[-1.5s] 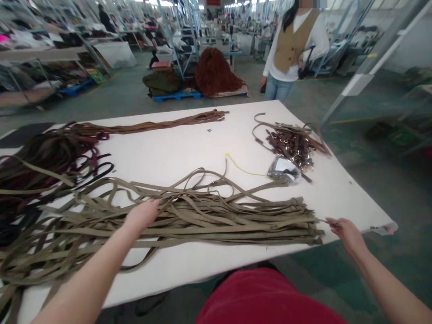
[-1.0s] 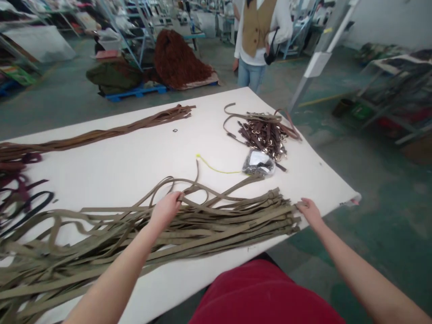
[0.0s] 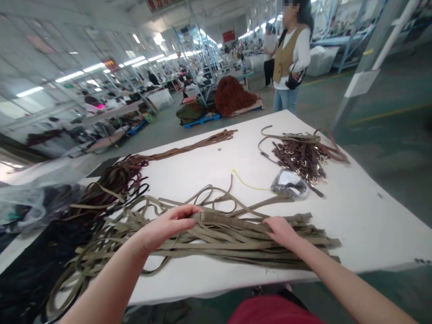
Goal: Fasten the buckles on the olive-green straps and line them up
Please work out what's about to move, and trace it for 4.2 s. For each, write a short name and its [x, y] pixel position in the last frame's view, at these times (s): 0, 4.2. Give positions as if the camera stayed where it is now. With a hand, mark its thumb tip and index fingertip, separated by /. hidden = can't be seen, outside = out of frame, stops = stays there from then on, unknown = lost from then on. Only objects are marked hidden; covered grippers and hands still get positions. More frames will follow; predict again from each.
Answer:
left hand: [197, 223]/[204, 216] [234, 237]/[234, 236]
right hand: [270, 231]/[266, 225] [285, 162]/[288, 162]

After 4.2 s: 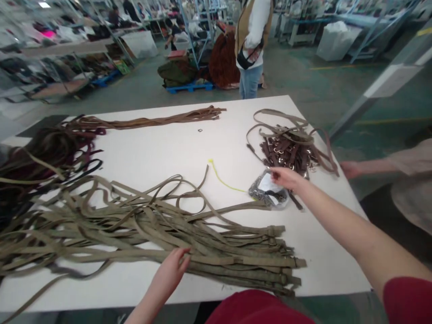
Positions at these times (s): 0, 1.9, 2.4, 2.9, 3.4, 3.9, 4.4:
olive-green strap: hidden [162, 245] [98, 235] [158, 227] [149, 242] [177, 243] [183, 241]
left hand: [189, 256]/[191, 251] [20, 252]/[17, 242] unknown

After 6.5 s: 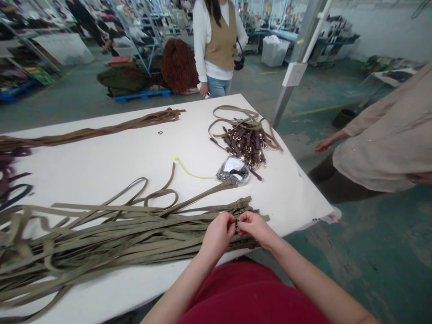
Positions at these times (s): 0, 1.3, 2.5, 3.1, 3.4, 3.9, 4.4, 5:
olive-green strap: [135, 228] [153, 219] hidden hidden hidden hidden hidden hidden
olive-green strap: hidden [164, 210] [167, 204] [137, 216] [138, 219] [144, 216] [143, 214] [136, 218]
small metal buckle: hidden hidden [237, 176] [226, 205] [228, 212] [236, 199] [232, 198] [226, 207]
left hand: [234, 225]/[235, 225] [208, 195]/[209, 194] [220, 190]/[219, 192] [221, 207]/[223, 205] [223, 211]/[225, 209] [217, 203]/[219, 206] [219, 205]/[223, 207] [223, 211]/[226, 204]
right hand: [238, 224]/[240, 223] [251, 201]/[250, 197] [239, 175]/[240, 176] [228, 199]/[225, 203] [228, 212]/[226, 212] [237, 201]/[237, 199] [234, 200]/[232, 193] [223, 211]/[225, 207]

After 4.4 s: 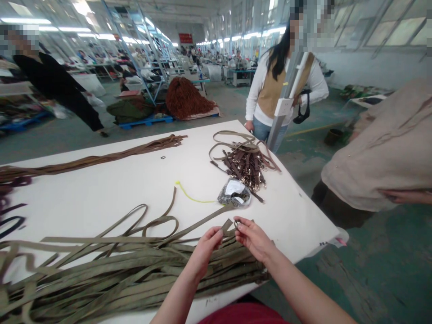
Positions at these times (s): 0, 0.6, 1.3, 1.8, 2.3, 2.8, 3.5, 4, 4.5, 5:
olive-green strap: [149, 247] [141, 251] [142, 255] [149, 251] hidden hidden hidden hidden hidden hidden
olive-green strap: [175, 236] [175, 236] [175, 236] [175, 236] [175, 236] [183, 235] [179, 239] [165, 241] [161, 246] [154, 252]
small metal buckle: [237, 224] [231, 234] [231, 239] [250, 224] hidden hidden hidden hidden hidden hidden
small metal buckle: hidden hidden hidden hidden hidden hidden hidden [232, 214] [231, 228] [241, 226]
left hand: [224, 232]/[228, 234] [228, 238]/[231, 230] [229, 241]/[228, 241] [226, 240]/[224, 238] [231, 237]/[233, 231] [223, 218]/[224, 218] [224, 215]/[224, 216] [228, 218]/[229, 218] [231, 228]/[230, 233] [227, 234]/[228, 238]
right hand: [239, 226]/[236, 219] [229, 239]/[230, 234] [233, 241]/[233, 240] [253, 222]/[253, 219] [237, 226]/[235, 226] [246, 198]/[243, 196] [246, 193]/[244, 190] [236, 216]/[233, 211] [235, 226]/[234, 226] [243, 226]/[241, 224]

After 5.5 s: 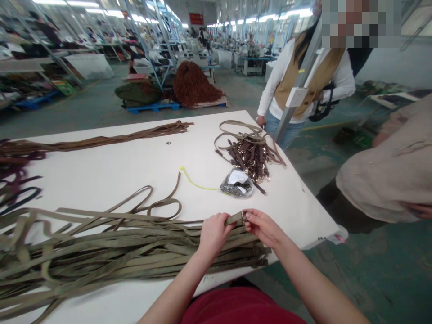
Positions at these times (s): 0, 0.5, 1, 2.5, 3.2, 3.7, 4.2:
olive-green strap: [162, 225] [160, 222] [159, 223] [153, 226] [159, 230] [145, 232] [145, 232]
olive-green strap: [134, 194] [134, 194] [134, 194] [134, 194] [134, 194] [67, 204] hidden
small metal buckle: [244, 216] [238, 217] [236, 220] [237, 220] [247, 216] hidden hidden
left hand: [233, 223]/[230, 222] [234, 220]/[236, 218] [233, 222]/[233, 223] [241, 229]/[239, 224] [169, 221]/[171, 217] [68, 200]/[60, 199] unknown
right hand: [247, 216]/[244, 213] [241, 219]/[239, 215] [236, 220]/[238, 219] [239, 221]/[241, 218] [250, 213]/[249, 209] [223, 224]/[220, 222] [221, 229]/[219, 221]

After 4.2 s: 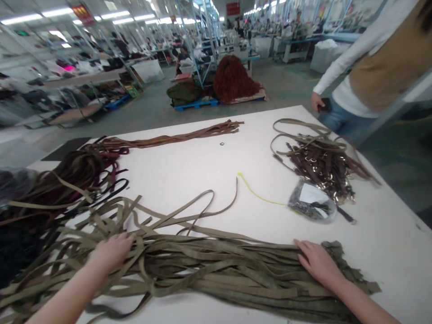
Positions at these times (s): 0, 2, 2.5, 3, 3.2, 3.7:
olive-green strap: hidden [22, 263] [181, 230] [211, 227] [221, 223] [231, 222]
right hand: [301, 255]/[294, 243] [297, 240]/[295, 235] [307, 238]/[305, 233] [325, 238]/[321, 240] [330, 235]/[325, 238] [327, 203]/[322, 203]

